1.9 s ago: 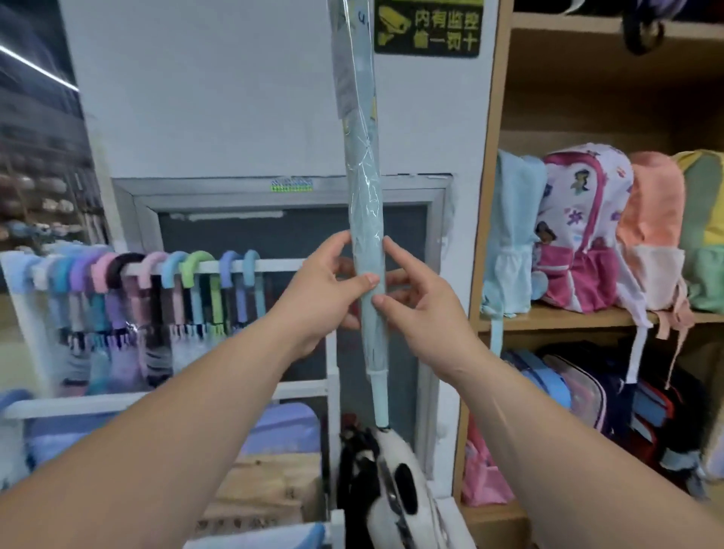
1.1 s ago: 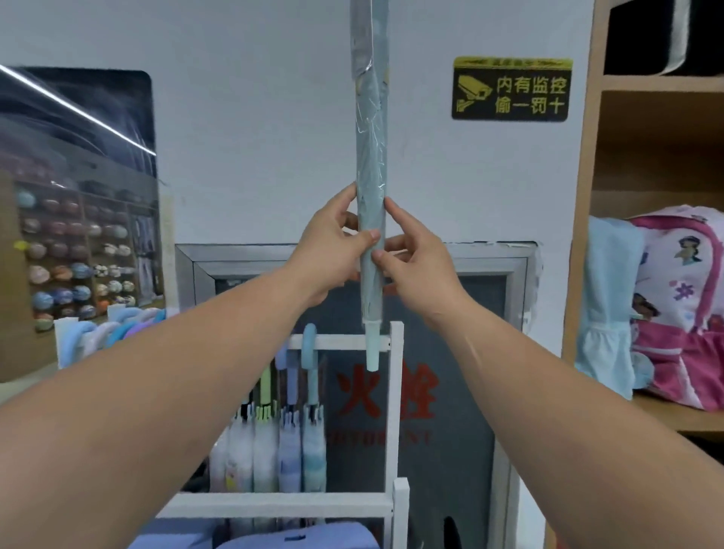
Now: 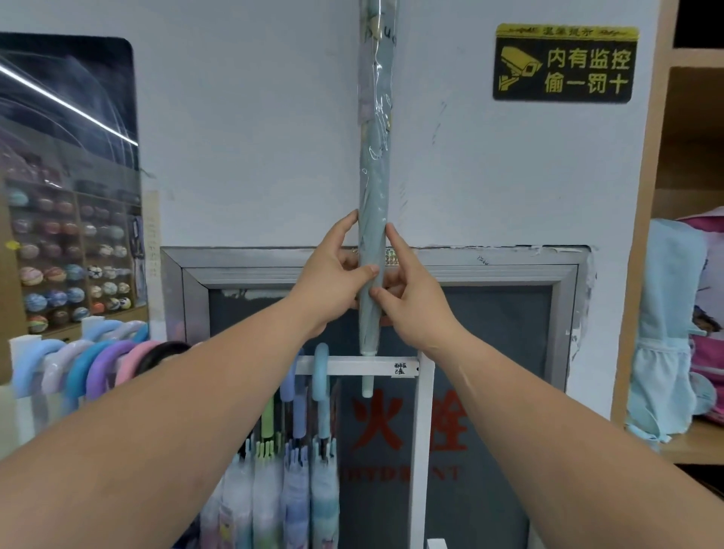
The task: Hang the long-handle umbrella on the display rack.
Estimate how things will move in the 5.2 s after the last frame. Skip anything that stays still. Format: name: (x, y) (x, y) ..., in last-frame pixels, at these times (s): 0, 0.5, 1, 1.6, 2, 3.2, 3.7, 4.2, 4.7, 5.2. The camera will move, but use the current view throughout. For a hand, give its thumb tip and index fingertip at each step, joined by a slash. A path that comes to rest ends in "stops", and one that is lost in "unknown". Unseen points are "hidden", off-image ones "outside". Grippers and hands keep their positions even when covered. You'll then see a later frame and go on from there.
mint green long-handle umbrella in plastic sleeve: (377, 70) (363, 108) (365, 178) (364, 232) (371, 273) (363, 347) (356, 393) (358, 418) (358, 495) (363, 520)
left hand: (376, 266)/(362, 212) (369, 249)/(352, 197) (375, 318)/(365, 266) (365, 248)/(351, 207) (371, 287)/(357, 238) (356, 278)/(351, 256) (363, 326)/(358, 310) (361, 352)/(361, 327) (347, 291)/(354, 284) (356, 363)/(360, 345)
right hand: (373, 286)/(387, 221) (374, 296)/(377, 244) (364, 259)/(384, 204) (363, 306)/(385, 233) (375, 268)/(390, 218) (370, 313)/(378, 249) (385, 221)/(383, 210) (369, 249)/(369, 217) (344, 342)/(349, 307) (350, 400)/(355, 351)

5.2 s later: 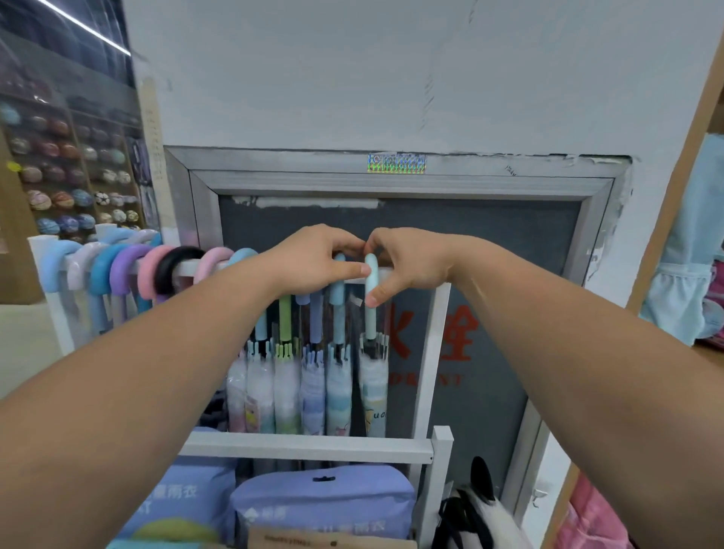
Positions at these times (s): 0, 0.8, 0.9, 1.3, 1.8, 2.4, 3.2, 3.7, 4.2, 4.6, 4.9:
left hand: (372, 270)/(376, 255) (376, 274)/(374, 252) (371, 278)/(366, 247) (391, 348)/(377, 294) outside unknown
right hand: (365, 305)/(371, 262) (379, 285)/(379, 250) (385, 284)/(389, 242) (467, 370)/(476, 316) outside unknown

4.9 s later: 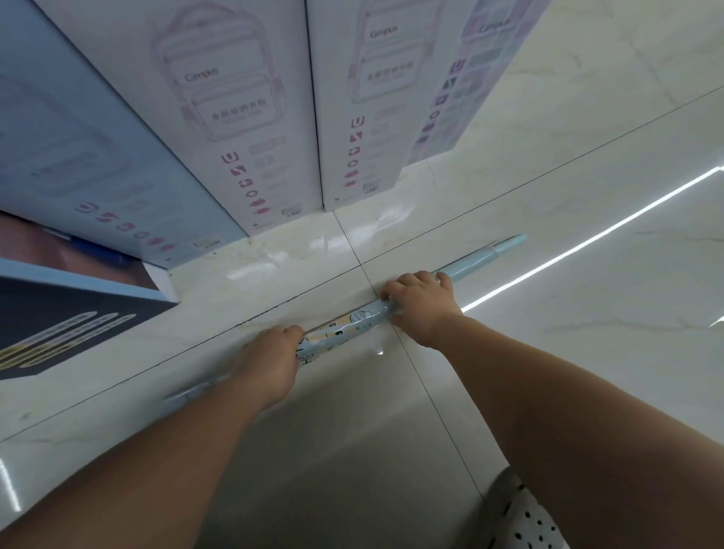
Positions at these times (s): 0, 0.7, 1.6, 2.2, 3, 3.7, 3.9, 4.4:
mint green long-handle umbrella in plastic sleeve: (343, 328) (368, 341) hidden hidden hidden hidden hidden hidden
left hand: (296, 355)/(300, 340) (307, 381)/(323, 356) unknown
right hand: (391, 310)/(383, 296) (461, 318)/(452, 304) unknown

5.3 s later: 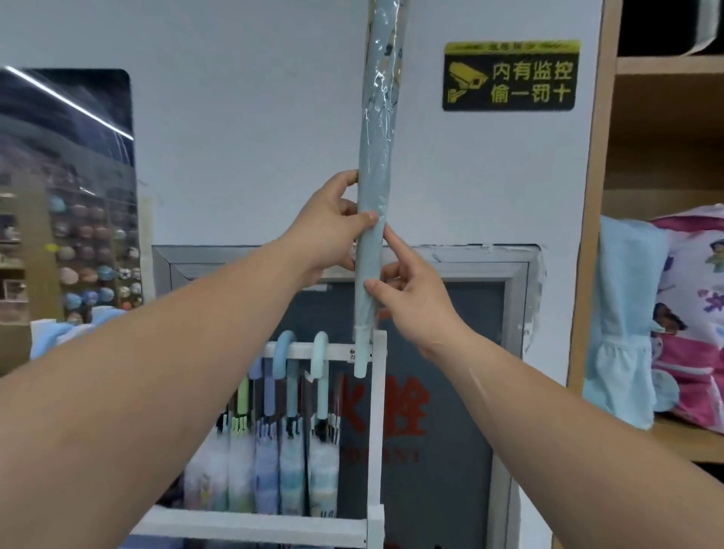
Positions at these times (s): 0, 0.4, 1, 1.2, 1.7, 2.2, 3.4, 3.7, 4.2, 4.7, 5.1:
mint green long-handle umbrella in plastic sleeve: (384, 57) (341, 15) (340, 90) (336, 110) (340, 149) (359, 178) (347, 277) (353, 306) (349, 352) (348, 392) (344, 409)
left hand: (374, 216)/(373, 181) (347, 185)/(344, 149) (352, 237)/(344, 201) (350, 254)/(342, 217) (349, 293)/(348, 254) (358, 314)/(358, 272) (352, 302)/(351, 271) (351, 303)/(350, 281) (349, 293)/(350, 272) (355, 316)/(354, 297) (350, 319)/(349, 307)
right hand: (369, 277)/(380, 221) (347, 245)/(356, 191) (355, 293)/(363, 239) (353, 307)/(363, 251) (357, 296)/(357, 279) (356, 263)/(361, 242) (352, 270)/(356, 256) (348, 299)/(352, 282) (356, 301)/(355, 297) (349, 318)/(351, 310) (364, 318)/(355, 320)

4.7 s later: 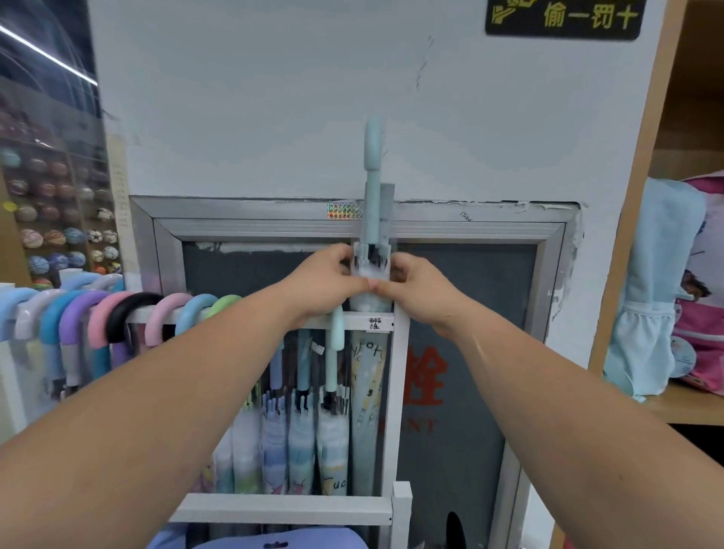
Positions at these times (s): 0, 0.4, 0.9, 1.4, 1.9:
mint green long-handle umbrella in plastic sleeve: (368, 364) (363, 383) (367, 390) (368, 442) (369, 481)
left hand: (375, 281)/(372, 260) (367, 285)/(367, 271) (368, 294)/(368, 278) (364, 233)/(368, 227) (377, 311)/(379, 300)
right hand: (367, 284)/(369, 274) (385, 283)/(375, 286) (375, 199)/(368, 188) (371, 273)/(361, 254) (372, 337)/(367, 311)

